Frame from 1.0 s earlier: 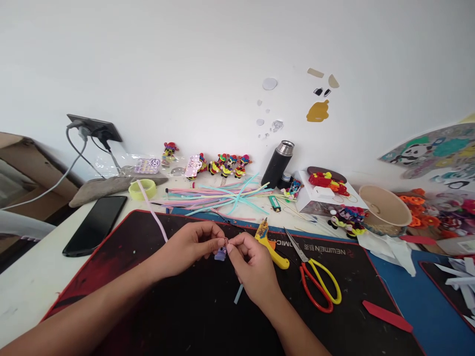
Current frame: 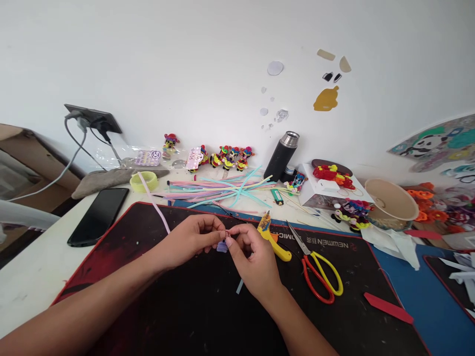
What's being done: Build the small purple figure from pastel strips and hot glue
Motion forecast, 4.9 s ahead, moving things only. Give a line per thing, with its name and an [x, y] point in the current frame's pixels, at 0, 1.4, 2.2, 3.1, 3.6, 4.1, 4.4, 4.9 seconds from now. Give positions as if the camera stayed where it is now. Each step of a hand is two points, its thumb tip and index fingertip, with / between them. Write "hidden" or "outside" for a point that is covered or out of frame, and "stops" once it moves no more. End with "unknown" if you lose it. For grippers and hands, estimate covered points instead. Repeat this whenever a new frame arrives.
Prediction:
right hand: [229, 238]/[228, 235] [232, 239]/[227, 242] [236, 230]/[234, 234] [228, 234]/[230, 241] [227, 236]/[231, 244] [227, 235]/[230, 245] stops

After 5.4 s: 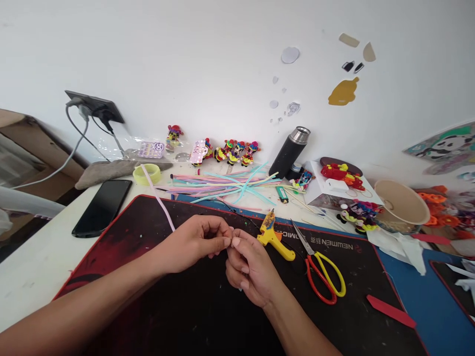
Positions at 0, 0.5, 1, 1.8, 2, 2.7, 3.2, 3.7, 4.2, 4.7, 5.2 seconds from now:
small purple figure: hidden hidden [230, 225] [227, 246] [227, 246] [231, 250] [229, 250] [229, 246] stops
left hand: [237, 242]/[228, 248] [236, 240]/[229, 247] [236, 236]/[226, 246] [237, 238]/[230, 245] [240, 230]/[231, 239] [253, 232]/[240, 238] [249, 238]/[236, 242] [242, 224]/[230, 229] [245, 226]/[234, 232] [242, 226]/[234, 231] [241, 234]/[232, 237]
right hand: [230, 235]/[232, 244] [230, 234]/[231, 244] [230, 232]/[230, 245] [232, 233]/[235, 243] [238, 231]/[240, 240] [247, 228]/[247, 234] [241, 229]/[243, 238] [258, 219]/[262, 237] [242, 229]/[242, 231] [239, 230]/[242, 237] [236, 233]/[239, 240]

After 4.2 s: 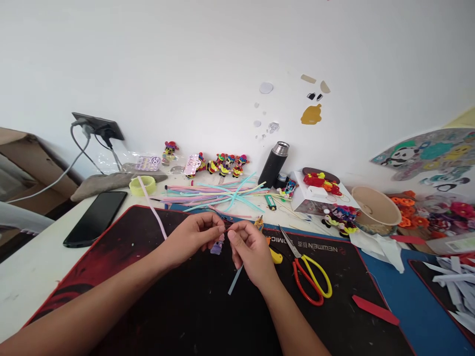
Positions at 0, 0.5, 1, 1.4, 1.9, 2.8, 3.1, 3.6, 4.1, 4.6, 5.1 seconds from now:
left hand: [231, 226]/[222, 234] [229, 226]/[222, 233] [228, 234]/[221, 239] [226, 238]/[221, 243] [228, 235]/[220, 242] [229, 235]/[220, 241] [228, 233]/[221, 239] [231, 235]/[220, 241] [228, 231]/[221, 238] [228, 232]/[221, 239] [229, 225]/[221, 240]
right hand: [229, 229]/[230, 233] [226, 231]/[230, 239] [224, 234]/[228, 242] [223, 235]/[228, 242] [229, 230]/[227, 231] [228, 228]/[228, 235] [228, 229]/[228, 236] [230, 227]/[230, 236] [228, 228]/[227, 239] [226, 230]/[224, 244] [227, 230]/[227, 244]

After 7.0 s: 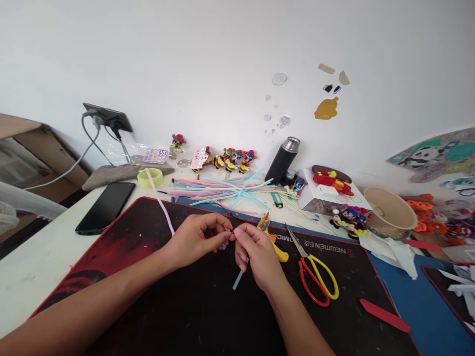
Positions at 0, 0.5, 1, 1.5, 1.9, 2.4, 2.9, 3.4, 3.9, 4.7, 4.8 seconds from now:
left hand: [234, 236]/[232, 234] [234, 234]/[231, 232] [231, 233]/[231, 232] [232, 235]/[231, 235] [234, 235]/[235, 233] [235, 226]/[231, 234] [237, 234]/[229, 238] [237, 235]/[227, 239] [236, 229]/[230, 237] stops

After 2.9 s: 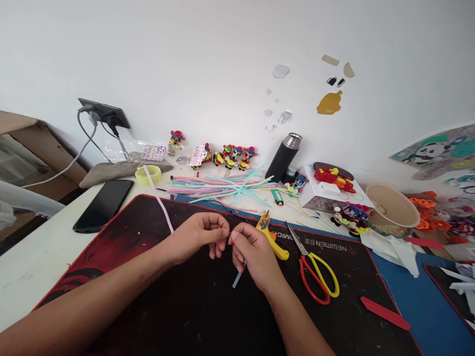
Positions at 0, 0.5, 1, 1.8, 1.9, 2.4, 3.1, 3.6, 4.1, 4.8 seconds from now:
left hand: [237, 233]/[228, 237] [237, 233]/[226, 237] [235, 227]/[230, 235] [234, 229]/[230, 233] [234, 229]/[230, 232] [245, 221]/[239, 225] [243, 225]/[239, 225] [243, 226]/[238, 226] [245, 226]/[239, 228] [244, 229]/[236, 230]
right hand: [229, 232]/[231, 243] [228, 232]/[227, 241] [232, 228]/[233, 240] [232, 228]/[235, 240] [233, 228]/[235, 240] [242, 222]/[243, 234] stops

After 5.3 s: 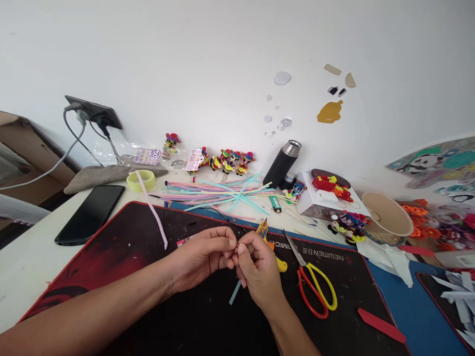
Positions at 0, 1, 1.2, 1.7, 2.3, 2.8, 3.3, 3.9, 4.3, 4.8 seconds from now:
left hand: [243, 244]/[231, 248] [247, 242]/[237, 242] [247, 240]/[236, 241] [239, 235]/[232, 237] [244, 244]/[235, 242] [245, 242]/[238, 238] [247, 238]/[236, 242] [247, 241]/[234, 243] stops
right hand: [239, 241]/[237, 254] [241, 235]/[239, 247] [240, 235]/[236, 247] [241, 234]/[237, 242] [240, 236]/[239, 243] [242, 234]/[242, 243] [243, 234]/[242, 242] [242, 234]/[239, 243] stops

